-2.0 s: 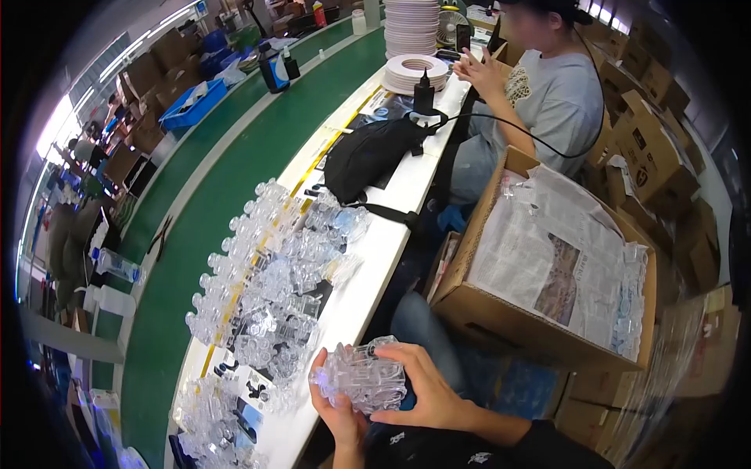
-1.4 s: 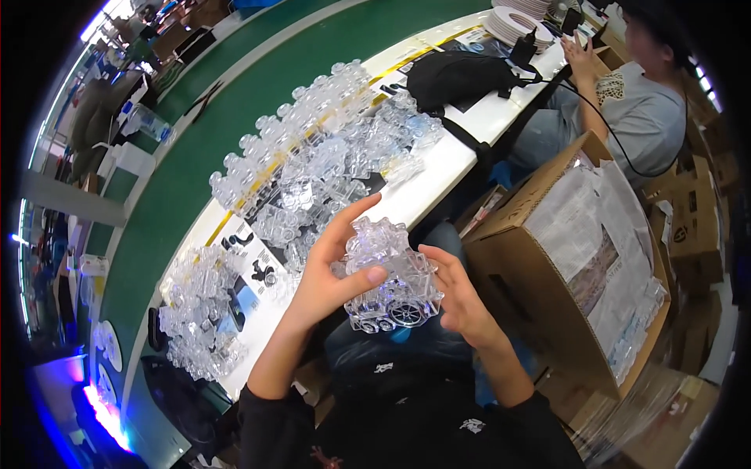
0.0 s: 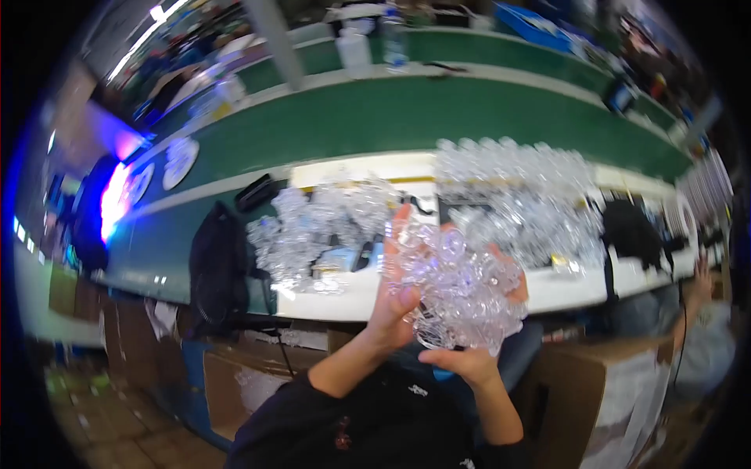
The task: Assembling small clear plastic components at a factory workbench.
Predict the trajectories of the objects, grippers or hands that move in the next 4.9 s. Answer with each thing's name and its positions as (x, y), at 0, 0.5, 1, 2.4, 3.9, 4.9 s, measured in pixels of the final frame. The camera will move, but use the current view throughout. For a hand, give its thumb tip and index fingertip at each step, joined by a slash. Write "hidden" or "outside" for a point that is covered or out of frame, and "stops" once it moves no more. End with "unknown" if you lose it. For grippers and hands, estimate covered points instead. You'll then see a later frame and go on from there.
clear plastic toy train: (455, 288) (411, 259) (388, 159) (407, 172) stops
left hand: (420, 303)/(399, 213) (374, 220)/(420, 212) (325, 207)/(380, 193) (370, 273)/(403, 249) (556, 360)/(565, 362) outside
right hand: (419, 363)/(506, 261) (391, 316)/(414, 209) (381, 188)/(398, 121) (487, 308)/(506, 276) (503, 370)/(521, 368) unknown

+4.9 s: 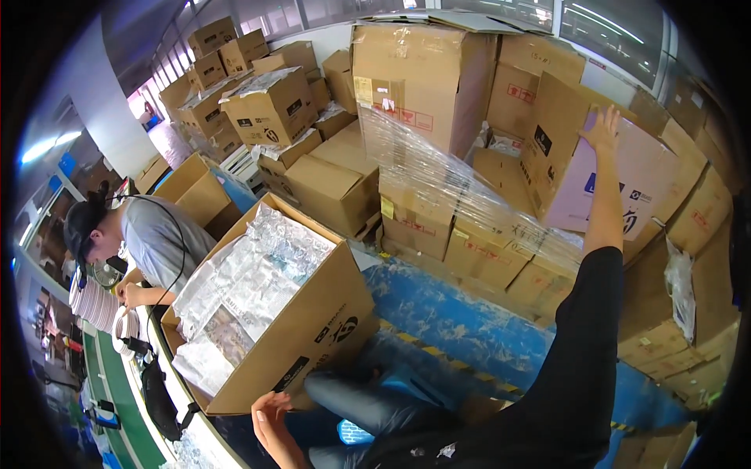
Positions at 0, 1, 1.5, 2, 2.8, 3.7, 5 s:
open cardboard box: (593, 164) (614, 224) (575, 269) (543, 312) (484, 339) (530, 255) outside
clear plastic toy train: hidden hidden hidden hidden hidden (623, 239) (320, 447)
left hand: (259, 410)/(270, 395) (455, 324)/(441, 297) (489, 304)/(480, 286) (496, 324)/(479, 302) (495, 307)/(476, 287) (534, 259)/(516, 214) outside
right hand: (582, 130)/(603, 109) (525, 299)/(531, 308) (491, 376)/(501, 361) (550, 309)/(550, 297) (559, 323)/(553, 303) (614, 238)/(619, 221) (313, 435)/(302, 421)

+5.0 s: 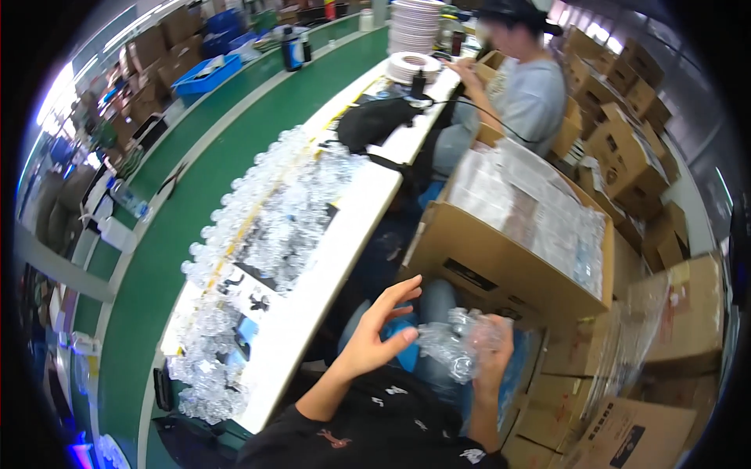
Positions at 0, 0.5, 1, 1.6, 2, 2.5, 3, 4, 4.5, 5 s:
clear plastic toy train: (458, 342) (313, 275) (346, 273) (348, 290) (348, 292) (356, 286) (357, 286) (365, 287) stops
left hand: (418, 334)/(415, 280) (317, 275)/(284, 248) (339, 288)/(306, 257) (344, 296)/(307, 266) (347, 296)/(312, 271) (400, 319)/(338, 257) (397, 312)/(359, 272) (405, 309)/(357, 279) (397, 306)/(361, 283) (395, 302)/(366, 282)
right hand: (477, 335)/(486, 318) (335, 303)/(326, 260) (368, 270)/(356, 256) (373, 281)/(354, 270) (373, 279)/(357, 272) (379, 292)/(371, 267) (375, 288)/(366, 277) (371, 293)/(369, 285) (375, 299)/(373, 289) (375, 296)/(376, 288)

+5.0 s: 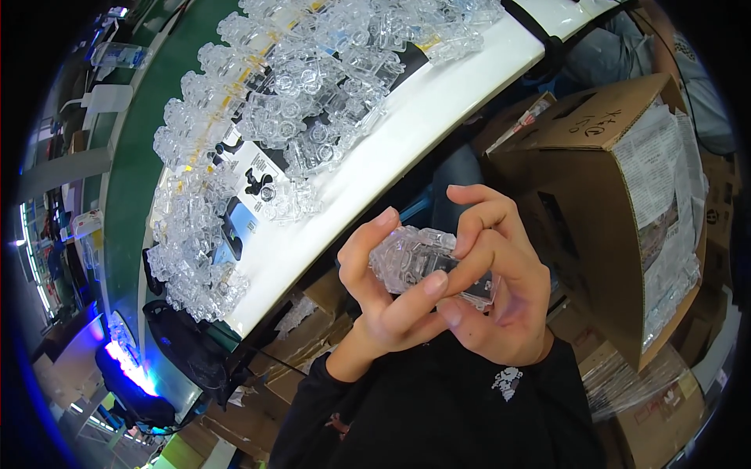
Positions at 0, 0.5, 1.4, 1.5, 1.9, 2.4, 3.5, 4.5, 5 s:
clear plastic toy train: (429, 269) (431, 266) (437, 260) (437, 258) (436, 257) (434, 258) (436, 251) (436, 252) (436, 305)
left hand: (467, 297)/(437, 274) (470, 290)/(440, 273) (473, 298)/(449, 246) (473, 296)/(451, 243) (467, 293)/(446, 238) (472, 295)/(451, 246) (470, 288)/(442, 238) (463, 282)/(455, 227) (383, 403)/(416, 192)
right hand: (441, 311)/(450, 289) (443, 310)/(449, 291) (448, 292)/(456, 277) (447, 289)/(456, 275) (448, 287)/(456, 269) (448, 293)/(455, 278) (440, 285)/(449, 265) (458, 270)/(470, 256) (502, 237)/(511, 189)

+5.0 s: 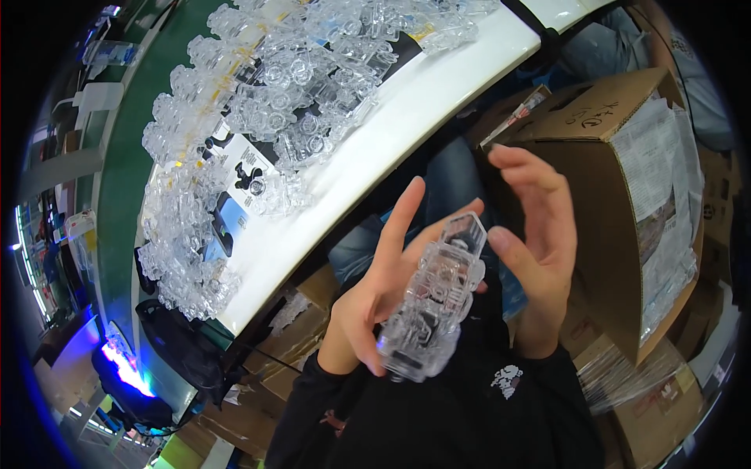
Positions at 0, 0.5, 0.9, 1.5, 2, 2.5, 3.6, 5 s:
clear plastic toy train: (432, 299) (452, 277) (457, 316) (447, 309) (443, 311) (446, 308) (448, 307) (441, 313)
left hand: (379, 401)/(410, 182) (361, 284)/(426, 205) (434, 309)/(446, 276) (422, 294)/(423, 282) (415, 300)/(426, 281) (429, 298)/(432, 280) (436, 295)/(433, 280) (428, 295)/(430, 284)
right hand: (500, 228)/(509, 179) (460, 326)/(482, 246) (454, 352)/(480, 269) (438, 348)/(470, 278) (432, 345)/(467, 278) (431, 341)/(472, 276) (433, 341)/(474, 271) (435, 351)/(468, 273)

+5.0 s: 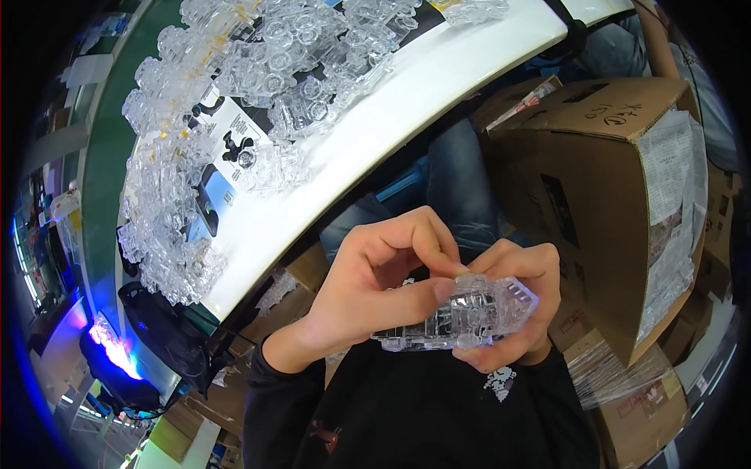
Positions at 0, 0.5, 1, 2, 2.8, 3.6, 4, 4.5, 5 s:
clear plastic toy train: (458, 314) (460, 314) (459, 313) (446, 309) (443, 307) (504, 311) (488, 321) (477, 334) (474, 340)
left hand: (447, 296)/(448, 282) (446, 296)/(444, 284) (448, 294)/(443, 282) (411, 293)/(418, 280) unknown
right hand: (446, 354)/(488, 270) (448, 357)/(489, 272) (450, 353)/(490, 269) (437, 343)/(469, 271) (435, 344)/(468, 271) (533, 274)/(465, 260) (530, 291)/(451, 273) (529, 315)/(454, 279) (516, 334)/(451, 282)

